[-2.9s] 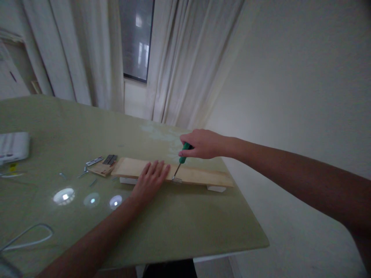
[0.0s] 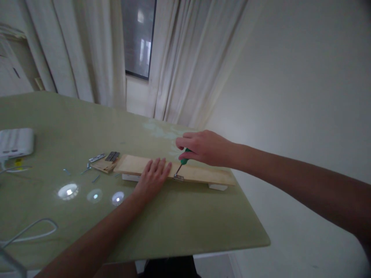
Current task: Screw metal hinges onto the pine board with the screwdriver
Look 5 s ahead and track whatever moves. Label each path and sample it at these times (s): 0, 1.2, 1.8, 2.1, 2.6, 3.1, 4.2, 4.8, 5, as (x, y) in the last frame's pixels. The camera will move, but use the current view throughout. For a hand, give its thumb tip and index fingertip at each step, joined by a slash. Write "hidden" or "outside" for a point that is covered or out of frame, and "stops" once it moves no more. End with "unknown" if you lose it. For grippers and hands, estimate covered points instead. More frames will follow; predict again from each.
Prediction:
right hand: (179, 156)/(182, 152) (180, 153)/(183, 148) (184, 156)/(184, 148) (182, 153)/(189, 148) (184, 163)/(184, 154) (183, 154)/(194, 148) (187, 159)/(190, 152) (183, 152)/(196, 150) (185, 157)/(190, 151)

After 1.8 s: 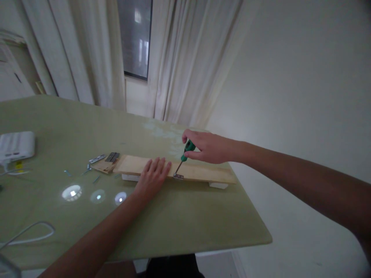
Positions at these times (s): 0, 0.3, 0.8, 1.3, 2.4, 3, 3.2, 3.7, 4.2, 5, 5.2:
right hand: (182, 155)/(182, 147) (180, 152)/(187, 147) (182, 161)/(182, 152) (181, 152)/(192, 146) (185, 157)/(188, 150) (181, 150)/(195, 148) (184, 156)/(188, 149) (183, 152)/(190, 147) (182, 145)/(195, 145) (183, 148)/(196, 146) (183, 159)/(185, 152)

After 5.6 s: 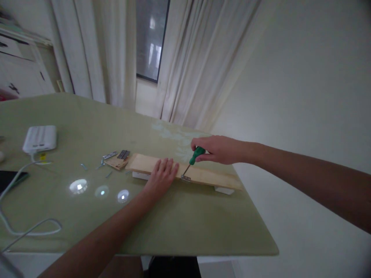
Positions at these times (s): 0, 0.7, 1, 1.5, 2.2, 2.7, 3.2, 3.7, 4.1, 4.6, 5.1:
right hand: (193, 162)/(194, 154) (196, 161)/(197, 153) (194, 156)/(202, 151) (198, 159)/(197, 153) (193, 155)/(200, 151) (194, 159)/(193, 152) (193, 161)/(196, 153) (190, 153)/(202, 149) (191, 154)/(202, 148) (195, 161)/(197, 151) (196, 162)/(196, 153)

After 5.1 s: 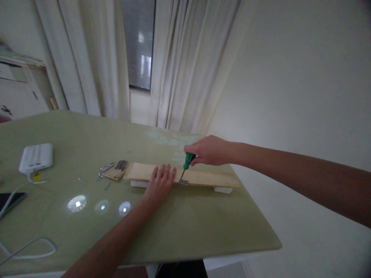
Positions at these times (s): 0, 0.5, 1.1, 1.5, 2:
right hand: (190, 165)/(190, 156) (186, 159)/(196, 155) (189, 165)/(188, 158) (185, 168)/(187, 158) (183, 162)/(191, 155)

